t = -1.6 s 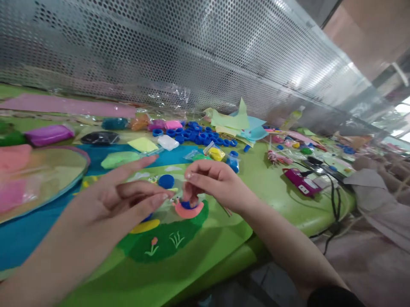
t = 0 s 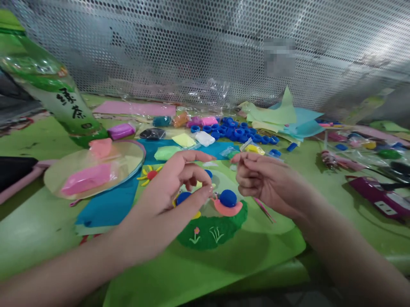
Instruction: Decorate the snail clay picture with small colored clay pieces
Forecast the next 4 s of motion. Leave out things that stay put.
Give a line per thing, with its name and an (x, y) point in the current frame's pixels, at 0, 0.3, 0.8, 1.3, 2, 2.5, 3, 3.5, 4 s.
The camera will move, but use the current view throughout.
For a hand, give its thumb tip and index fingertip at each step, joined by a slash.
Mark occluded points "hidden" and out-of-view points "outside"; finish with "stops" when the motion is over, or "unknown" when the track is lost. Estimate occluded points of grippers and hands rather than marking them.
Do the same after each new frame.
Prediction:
left hand: (210, 184)/(208, 167) (250, 177)/(250, 170) (272, 163)/(266, 158) (271, 156)/(264, 149) (272, 161)/(260, 147) (276, 148)/(253, 136) (280, 157)/(259, 141) (283, 159)/(252, 144) (286, 162)/(251, 148)
right hand: (240, 161)/(236, 163) (259, 155)/(251, 144) (295, 146)/(288, 128) (288, 157)/(277, 148) (266, 166)/(259, 161) (274, 174)/(261, 156) (276, 183)/(262, 155) (277, 186)/(261, 150) (279, 197)/(259, 152)

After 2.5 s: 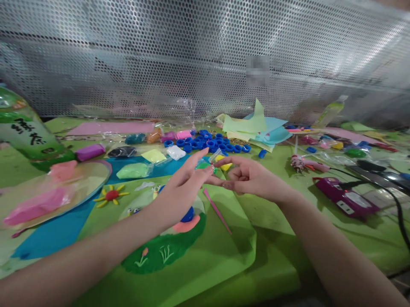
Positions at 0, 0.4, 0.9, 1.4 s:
left hand: (214, 162)/(206, 150) (215, 170)/(210, 155) (216, 172)/(207, 157) (217, 175)/(207, 161)
right hand: (221, 185)/(215, 169) (222, 195)/(216, 168) (227, 198)/(216, 162) (229, 208)/(215, 164)

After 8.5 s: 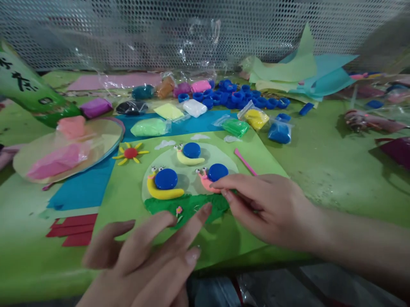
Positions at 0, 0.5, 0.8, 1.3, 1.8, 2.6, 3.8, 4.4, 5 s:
left hand: (178, 257)/(195, 255) (175, 252)/(191, 249) (176, 251)/(199, 238) (137, 244)/(158, 202) (150, 182)/(177, 166) (175, 175)/(161, 151) (148, 140)/(153, 122) (152, 141)/(168, 134) (148, 160)/(165, 119)
right hand: (229, 194)/(214, 190) (230, 192)/(216, 188) (236, 182)/(220, 177) (252, 152)/(237, 137) (197, 91)/(194, 96) (169, 179)/(158, 112) (160, 162)/(167, 162) (166, 164)/(174, 172) (170, 165)/(183, 165)

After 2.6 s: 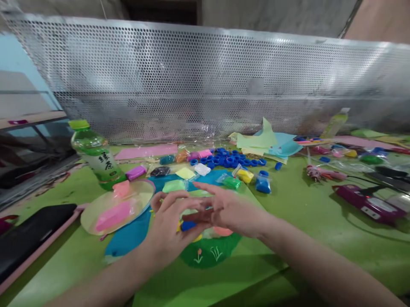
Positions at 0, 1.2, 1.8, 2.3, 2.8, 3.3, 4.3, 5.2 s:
pink clay in clear plastic bag: (114, 216) (114, 216) (114, 216) (114, 216) (114, 216) (114, 216) (114, 216) (127, 209)
left hand: (205, 219)/(200, 205) (190, 198)/(191, 188) (194, 199)/(198, 194) (195, 210)/(198, 187) (191, 203)/(195, 182) (187, 209)/(194, 181) (150, 174)/(159, 172) (139, 216)/(124, 212)
right hand: (203, 221)/(193, 182) (195, 211)/(197, 211) (198, 213)/(202, 218) (199, 214)/(205, 213) (206, 205)/(209, 208) (206, 216)/(201, 217) (232, 165)/(230, 165) (267, 155)/(266, 142)

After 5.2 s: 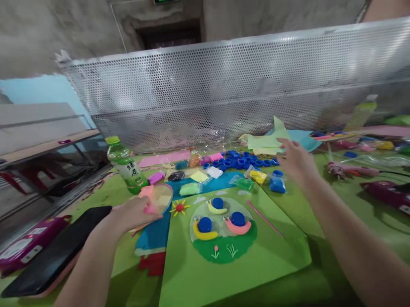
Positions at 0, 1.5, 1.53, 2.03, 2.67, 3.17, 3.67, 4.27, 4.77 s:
pink clay in clear plastic bag: (150, 209) (205, 221) (205, 221) (206, 222) (194, 208) (193, 211) (171, 211) (149, 212) (149, 212)
tiny pink clay piece: hidden hidden hidden hidden (212, 209) (219, 204) (213, 203) (215, 210) (228, 216)
left hand: (161, 215)/(148, 211) (221, 226)/(209, 208) (221, 226)/(210, 209) (218, 224)/(209, 209) (206, 209)/(197, 196) (206, 212)/(196, 196) unknown
right hand: (278, 154)/(276, 141) (214, 223)/(210, 224) (214, 224)/(210, 225) (220, 227)/(225, 232) (218, 209)/(216, 212) (219, 205)/(227, 216) (217, 205)/(210, 209) (220, 214)/(223, 221) (228, 197)/(236, 206)

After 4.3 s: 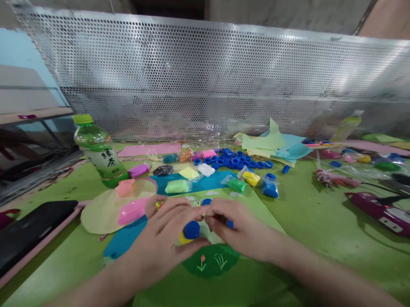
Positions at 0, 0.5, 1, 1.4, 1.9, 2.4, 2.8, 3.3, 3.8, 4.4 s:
tiny pink clay piece: (205, 215) (220, 222) (236, 230) (236, 239) (224, 242) (231, 241) (229, 248) (232, 248) (231, 247) (230, 245)
left hand: (205, 236)/(200, 212) (188, 205)/(183, 186) (176, 193)/(177, 182) (176, 195)/(176, 182) (172, 195)/(175, 183) (170, 196)/(174, 183) (172, 197)/(175, 185) stops
right hand: (211, 221)/(214, 229) (223, 202)/(229, 212) (244, 225)/(238, 228) (248, 238)/(239, 239) (243, 238)/(229, 243) (243, 244)/(232, 243) (244, 252)/(238, 253) (246, 250)/(241, 254) stops

